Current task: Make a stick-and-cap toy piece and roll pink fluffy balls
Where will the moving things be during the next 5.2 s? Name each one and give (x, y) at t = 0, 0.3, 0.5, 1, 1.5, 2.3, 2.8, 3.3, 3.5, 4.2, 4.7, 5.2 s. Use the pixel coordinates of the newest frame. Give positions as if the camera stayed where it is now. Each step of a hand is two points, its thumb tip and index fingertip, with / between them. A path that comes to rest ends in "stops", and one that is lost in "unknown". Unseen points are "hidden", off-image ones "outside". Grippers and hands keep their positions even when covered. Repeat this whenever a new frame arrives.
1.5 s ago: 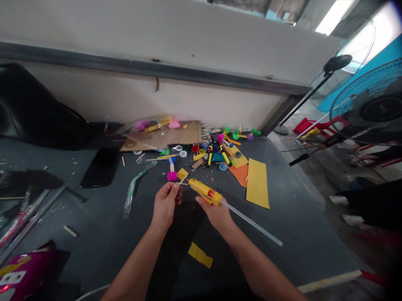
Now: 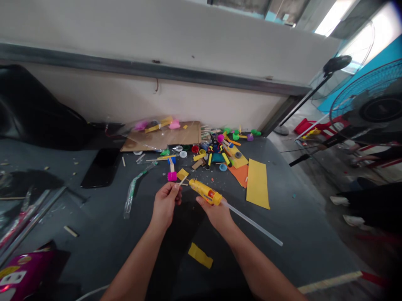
yellow hot glue gun: (206, 192) (208, 191) (206, 192) (202, 197) (202, 197) (222, 186) (281, 187) (271, 190) stops
short wooden stick: (181, 185) (181, 185) (181, 185) (179, 185) (179, 185) (179, 186) (180, 186) (180, 187) (179, 187) (188, 190) (194, 195) (194, 195)
short wooden stick: hidden hidden hidden hidden hidden (203, 192) (203, 192) (203, 192) (203, 192) (203, 187) (200, 188) (195, 191)
left hand: (181, 185)/(181, 190) (182, 185)/(181, 192) (181, 185)/(181, 191) (179, 183)/(180, 189) (179, 183)/(180, 190) (179, 185)/(179, 191) (181, 187)/(181, 191) (180, 188)/(180, 191) (179, 188)/(180, 192) (184, 190)/(184, 198) (189, 193)/(188, 203) (189, 193)/(189, 202)
right hand: (197, 197)/(198, 194) (198, 196)/(198, 191) (198, 197)/(199, 193) (193, 203)/(193, 198) (193, 203)/(194, 199) (223, 197)/(217, 188) (284, 189)/(280, 186) (272, 192)/(275, 201) (273, 193)/(278, 203) (209, 187)/(207, 188) (205, 190)/(203, 189) (201, 192)/(200, 192)

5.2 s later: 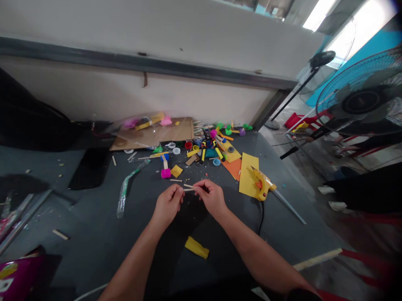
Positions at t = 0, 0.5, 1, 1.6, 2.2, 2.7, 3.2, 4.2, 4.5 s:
left hand: (183, 188)/(183, 198) (183, 187)/(183, 194) (183, 189)/(182, 189) (183, 189)/(183, 187) (181, 187)/(180, 186) (182, 187)/(181, 186) (184, 186)/(183, 185) stops

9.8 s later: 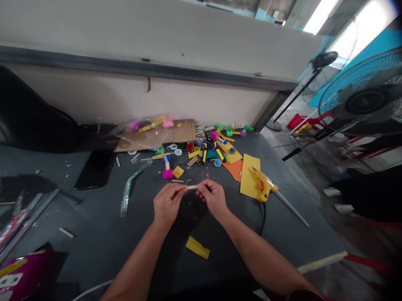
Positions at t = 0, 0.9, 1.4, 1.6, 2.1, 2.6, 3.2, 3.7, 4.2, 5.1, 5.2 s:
left hand: (185, 189)/(187, 187) (185, 187)/(184, 195) (185, 187)/(184, 195) (185, 187)/(184, 195) (183, 185)/(186, 193) (181, 190)/(184, 189) (181, 191)/(183, 189) (182, 192)/(184, 191) stops

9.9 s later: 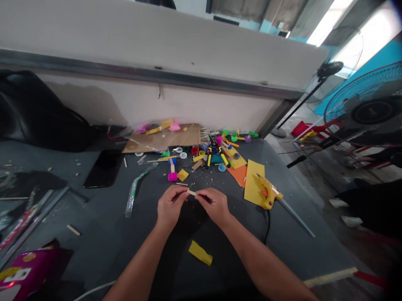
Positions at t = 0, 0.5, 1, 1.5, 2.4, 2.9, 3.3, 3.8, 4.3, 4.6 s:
short wooden stick: (192, 194) (194, 187) (185, 188) (173, 179) (184, 167) (187, 166) (197, 165) (184, 175) hidden hidden
short wooden stick: (193, 192) (194, 185) (184, 186) (172, 178) (183, 166) (187, 165) (196, 164) (183, 173) hidden hidden
stick toy with magenta and blue caps: (173, 170) (173, 170) (173, 170) (173, 170) (173, 170) (172, 171) (183, 177) (184, 175) (181, 173) (180, 173)
left hand: (187, 192)/(188, 189) (185, 190)/(185, 183) (180, 189)/(182, 185) (169, 183)/(169, 180) (168, 180)/(163, 175) (173, 178)/(168, 175) (175, 181)/(175, 174) (175, 177)/(178, 168) stops
right hand: (198, 196)/(195, 194) (198, 191)/(197, 190) (191, 188)/(189, 186) (176, 177)/(174, 173) (187, 165)/(186, 163) (191, 163)/(190, 161) (202, 163)/(201, 161) (184, 166)/(183, 166) (183, 168)/(181, 169) (183, 168)/(181, 169)

